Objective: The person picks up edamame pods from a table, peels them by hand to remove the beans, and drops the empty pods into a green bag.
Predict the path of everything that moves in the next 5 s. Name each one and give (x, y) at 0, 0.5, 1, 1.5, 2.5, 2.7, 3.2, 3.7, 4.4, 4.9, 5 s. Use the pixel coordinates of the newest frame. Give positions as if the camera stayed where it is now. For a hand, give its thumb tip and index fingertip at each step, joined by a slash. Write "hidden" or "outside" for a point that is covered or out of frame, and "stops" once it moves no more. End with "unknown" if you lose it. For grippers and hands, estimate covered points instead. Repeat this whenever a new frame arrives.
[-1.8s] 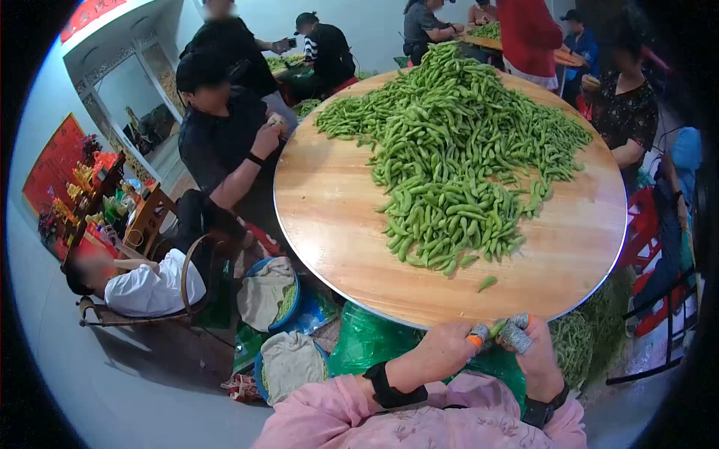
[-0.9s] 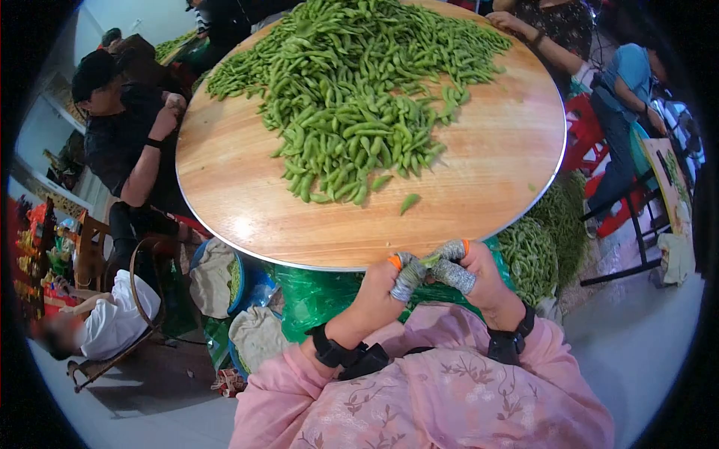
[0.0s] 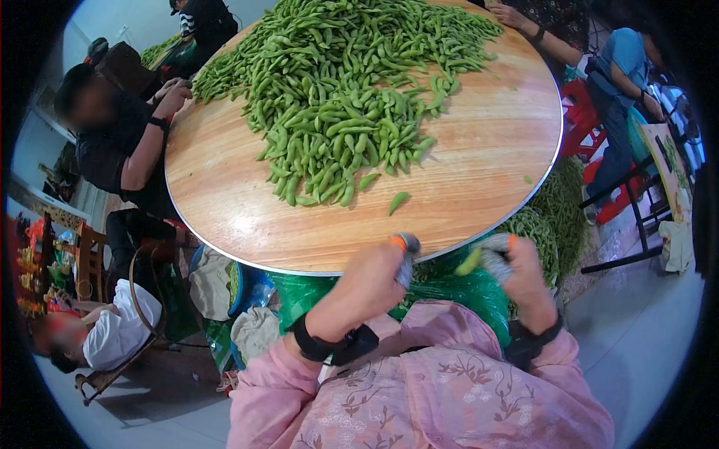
green edamame pod: (469, 263) (498, 234) (436, 274) (548, 223) (511, 255) (503, 262) (520, 226) hidden hidden hidden hidden
green edamame pod: (398, 202) (410, 231) (423, 264) (419, 267) (419, 260) (440, 266) (422, 266) (447, 271) (439, 269) (428, 269) (429, 265)
left hand: (404, 262)/(411, 246) (399, 203)/(393, 203) (418, 269)/(421, 253) (420, 283)/(416, 273) (417, 275)/(411, 268) (424, 286)/(427, 269) (422, 287)/(418, 269) (433, 290)/(434, 272) (415, 289)/(415, 285) (425, 276)/(424, 270) (416, 275)/(417, 276)
right hand: (481, 260)/(475, 249) (508, 239)/(505, 227) (443, 269)/(437, 262) (555, 220)/(554, 213) (559, 246)/(559, 242) (511, 264)/(505, 258) (530, 228)/(532, 219) (481, 260)/(473, 256) (450, 275)/(439, 279) (437, 273)/(432, 274) (435, 273)/(430, 274)

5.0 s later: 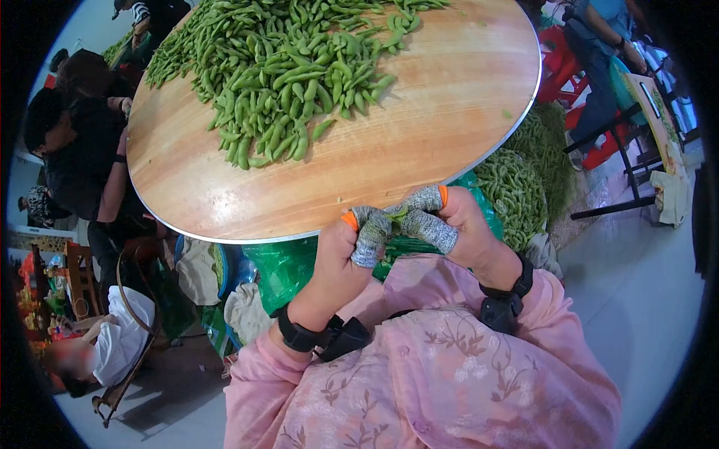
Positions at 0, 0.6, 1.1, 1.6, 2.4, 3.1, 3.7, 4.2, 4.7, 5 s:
green edamame pod: (321, 129) (321, 129) (340, 151) (366, 182) (379, 211) (380, 220) hidden hidden hidden hidden
green edamame pod: (300, 145) (300, 145) (300, 145) (300, 145) (300, 145) (300, 145) (300, 145) (319, 149) (377, 202) (380, 215)
left hand: (384, 227)/(386, 228) (385, 260)/(383, 239) (313, 134)/(313, 137) (361, 187)/(359, 185) (369, 222)/(368, 216) (365, 227)/(368, 228) (373, 259)/(371, 243) (318, 174)/(298, 171) (363, 239)/(366, 213) (346, 255)/(361, 231)
right hand: (406, 222)/(400, 224) (481, 198)/(479, 192) (499, 189)/(495, 195) (436, 211)/(432, 210) (384, 213)/(378, 222) (392, 226)/(388, 223) (459, 208)/(461, 202) (450, 207)/(444, 195) (392, 205)/(380, 205) (398, 208)/(386, 215)

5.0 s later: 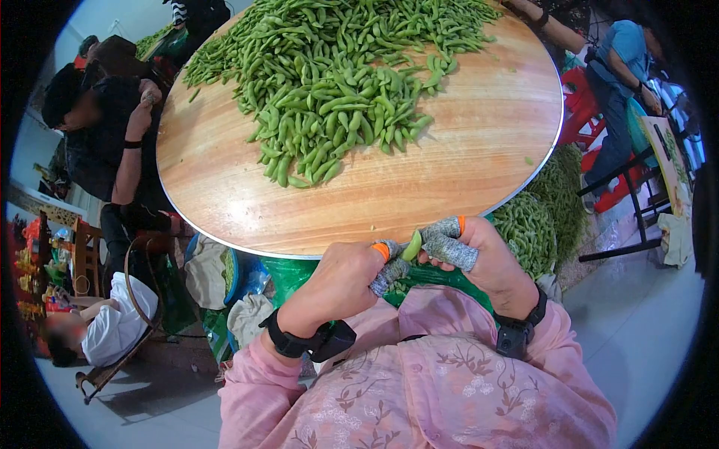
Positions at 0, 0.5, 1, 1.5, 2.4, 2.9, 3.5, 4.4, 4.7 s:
green edamame pod: (412, 246) (416, 256) (416, 251) (411, 249) (416, 246) (400, 256) (417, 242) (411, 250) (400, 242)
left hand: (375, 279)/(391, 259) (388, 282)/(401, 256) (391, 273)/(395, 251) (386, 252)/(401, 265) (410, 272)/(410, 258) (374, 230)/(392, 250) (405, 261)/(405, 265) (407, 247)/(412, 254) (411, 255)/(411, 252)
right hand: (432, 242)/(419, 247) (433, 249)/(422, 257) (432, 244)/(425, 250) (430, 252)/(418, 247) (426, 250)/(415, 255) (418, 266)/(409, 252) (422, 258)/(417, 257) (420, 258)/(414, 258) (418, 251)/(412, 251)

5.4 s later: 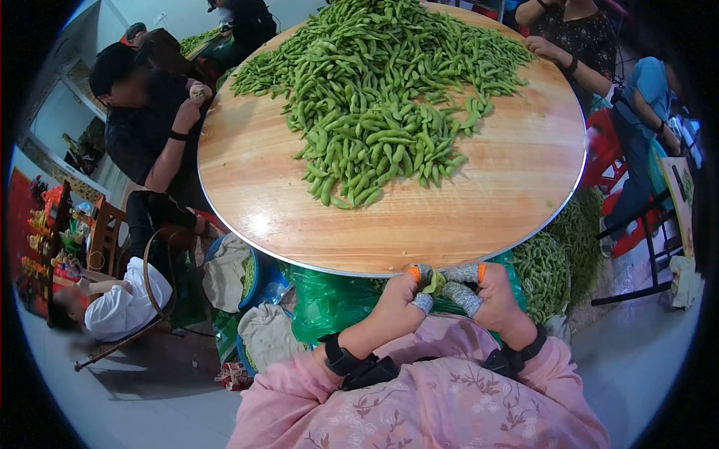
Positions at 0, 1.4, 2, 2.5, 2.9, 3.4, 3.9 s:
green edamame pod: (372, 198) hidden (444, 267) (441, 276) (439, 282) (435, 283) hidden
left hand: (431, 296)/(441, 290) (379, 205)/(367, 201) (441, 277)/(444, 270) (427, 291)/(432, 275) (431, 292)/(429, 275) (427, 289)/(431, 281) (400, 272)/(403, 261)
right hand: (450, 291)/(441, 279) (532, 272)/(532, 260) (453, 271)/(442, 259) (454, 275)/(442, 277) (451, 279)/(443, 281) (442, 297)/(432, 286) (530, 271)/(529, 261)

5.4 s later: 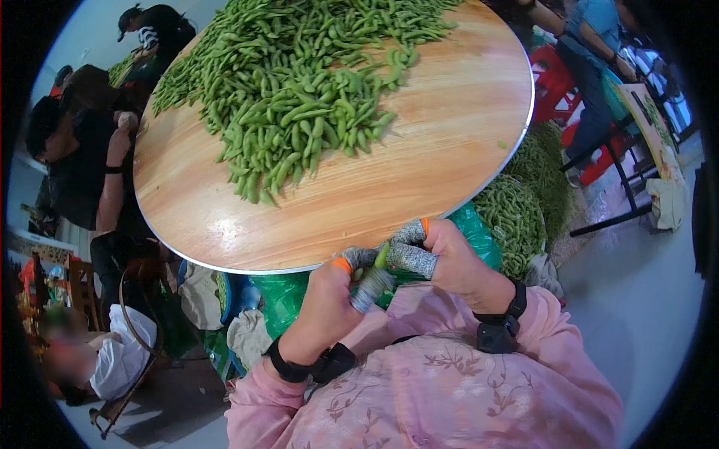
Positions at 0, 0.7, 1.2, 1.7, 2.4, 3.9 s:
green edamame pod: (382, 256) (385, 262) (387, 260) (375, 270) (384, 274) hidden
left hand: (392, 277)/(380, 262) (378, 279)/(384, 276) (374, 289)/(379, 272) (367, 282)/(374, 282) (374, 279)/(371, 272) (290, 180)/(283, 162)
right hand: (390, 258)/(387, 262) (397, 263)/(387, 261) (400, 268)/(389, 268) (383, 284)/(371, 275) (397, 279)/(396, 272) (447, 256)/(440, 246)

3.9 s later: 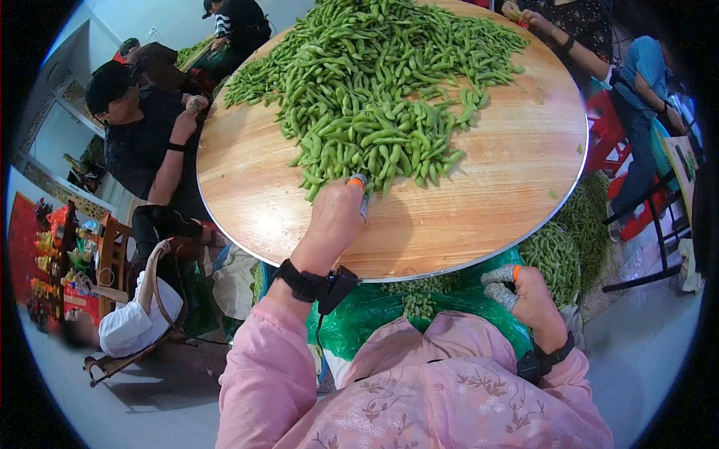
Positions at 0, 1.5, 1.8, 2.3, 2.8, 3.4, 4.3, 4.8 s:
left hand: (363, 198)/(359, 180) (432, 292)/(431, 279) (430, 294)/(429, 282) (430, 288)/(434, 290) (426, 277)/(440, 286) (426, 301)/(430, 283) (438, 297)/(441, 288) (425, 288)/(431, 290)
right hand: (491, 291)/(487, 281) (462, 283)/(453, 284) (462, 277)/(452, 280) (454, 280)/(449, 283) (450, 290)/(447, 289) (453, 285)/(445, 284) (447, 291)/(439, 288) (444, 295)/(438, 291)

